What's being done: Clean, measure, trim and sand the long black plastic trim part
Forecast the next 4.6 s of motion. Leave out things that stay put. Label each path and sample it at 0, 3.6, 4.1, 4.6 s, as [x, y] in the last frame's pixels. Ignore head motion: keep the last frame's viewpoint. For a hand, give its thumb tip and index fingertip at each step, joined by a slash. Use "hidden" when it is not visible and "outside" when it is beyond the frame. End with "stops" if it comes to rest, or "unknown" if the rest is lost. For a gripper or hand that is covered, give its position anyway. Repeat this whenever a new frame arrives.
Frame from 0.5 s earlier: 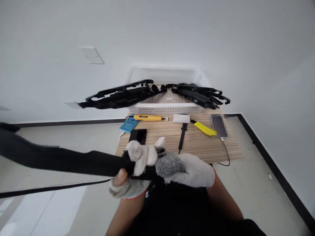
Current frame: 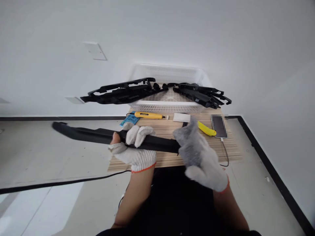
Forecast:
long black plastic trim part: [118, 138] [128, 157] [126, 157] [129, 155]
grey cleaning cloth: [190, 143] hidden hidden [203, 148]
left hand: [113, 135]/[125, 132] [100, 152]/[112, 150] [100, 159]/[116, 152] [103, 156]/[119, 150]

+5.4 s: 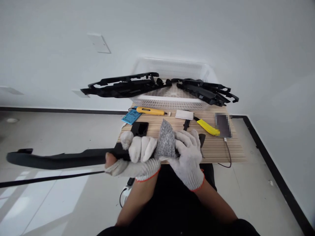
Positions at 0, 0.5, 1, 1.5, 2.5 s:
long black plastic trim part: [111, 156] [100, 162] [84, 165] [84, 163] [142, 107]
grey cleaning cloth: [166, 140] [166, 144] [188, 151] [205, 130] [199, 140]
left hand: [96, 161]/[124, 149] [76, 175]/[112, 155] outside/[68, 162] outside/[38, 171] [169, 139]/[168, 130]
right hand: [161, 151]/[168, 139] [166, 152]/[171, 138] [205, 133]/[212, 121] [196, 131]/[204, 122] [159, 155]/[161, 141]

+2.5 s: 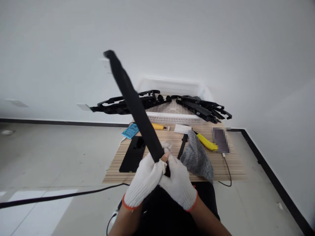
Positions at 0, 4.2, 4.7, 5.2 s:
long black plastic trim part: [144, 123] [173, 133] [171, 132] [170, 131]
black caliper: [183, 144] [179, 127] [186, 119] [216, 128]
left hand: [168, 155]/[167, 145] [177, 142]/[179, 146] unknown
right hand: [157, 171]/[160, 157] [185, 139]/[182, 132] [190, 134]/[185, 128] [206, 147]/[208, 132]

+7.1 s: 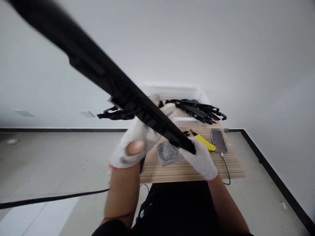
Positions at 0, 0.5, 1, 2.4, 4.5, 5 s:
long black plastic trim part: [125, 95] [111, 159] [120, 95] [138, 104] hidden hidden
right hand: [180, 149]/[180, 140] [191, 149]/[195, 138] [187, 156]/[188, 148] [187, 156]/[185, 151] [185, 159]/[185, 155] [185, 159]/[184, 155]

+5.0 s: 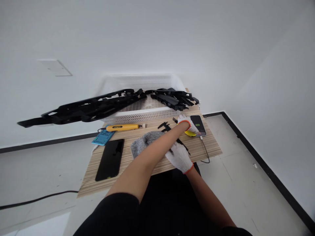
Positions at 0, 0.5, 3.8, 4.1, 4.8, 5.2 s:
long black plastic trim part: hidden hidden [84, 67] [41, 110] [133, 105] [128, 111]
grey cleaning cloth: [145, 143] [145, 143] [145, 143] [143, 141] [130, 131] [130, 131]
black caliper: [170, 130] [170, 130] [170, 130] [170, 130] [172, 134] [180, 120]

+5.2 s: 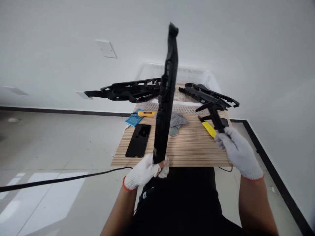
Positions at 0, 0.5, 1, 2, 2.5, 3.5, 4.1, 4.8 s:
long black plastic trim part: [166, 100] [183, 121] [184, 124] [184, 122] [183, 119] [184, 119] [182, 119] [181, 119]
black caliper: [217, 120] [229, 78] [226, 71] [222, 70] [223, 64] [222, 64] [219, 63] [219, 64]
left hand: [169, 157]/[164, 171] [177, 173]/[168, 191] [177, 176]/[166, 193] [178, 172]/[167, 188] [175, 174]/[166, 186] [176, 176]/[165, 186] [175, 176]/[164, 180] [175, 176]/[164, 185]
right hand: [217, 135]/[214, 138] [243, 96]/[236, 92] [238, 81]/[237, 86] [229, 76]/[237, 79] [230, 74]/[240, 78] [234, 73]/[241, 76] [230, 72]/[238, 74] [230, 72]/[235, 76]

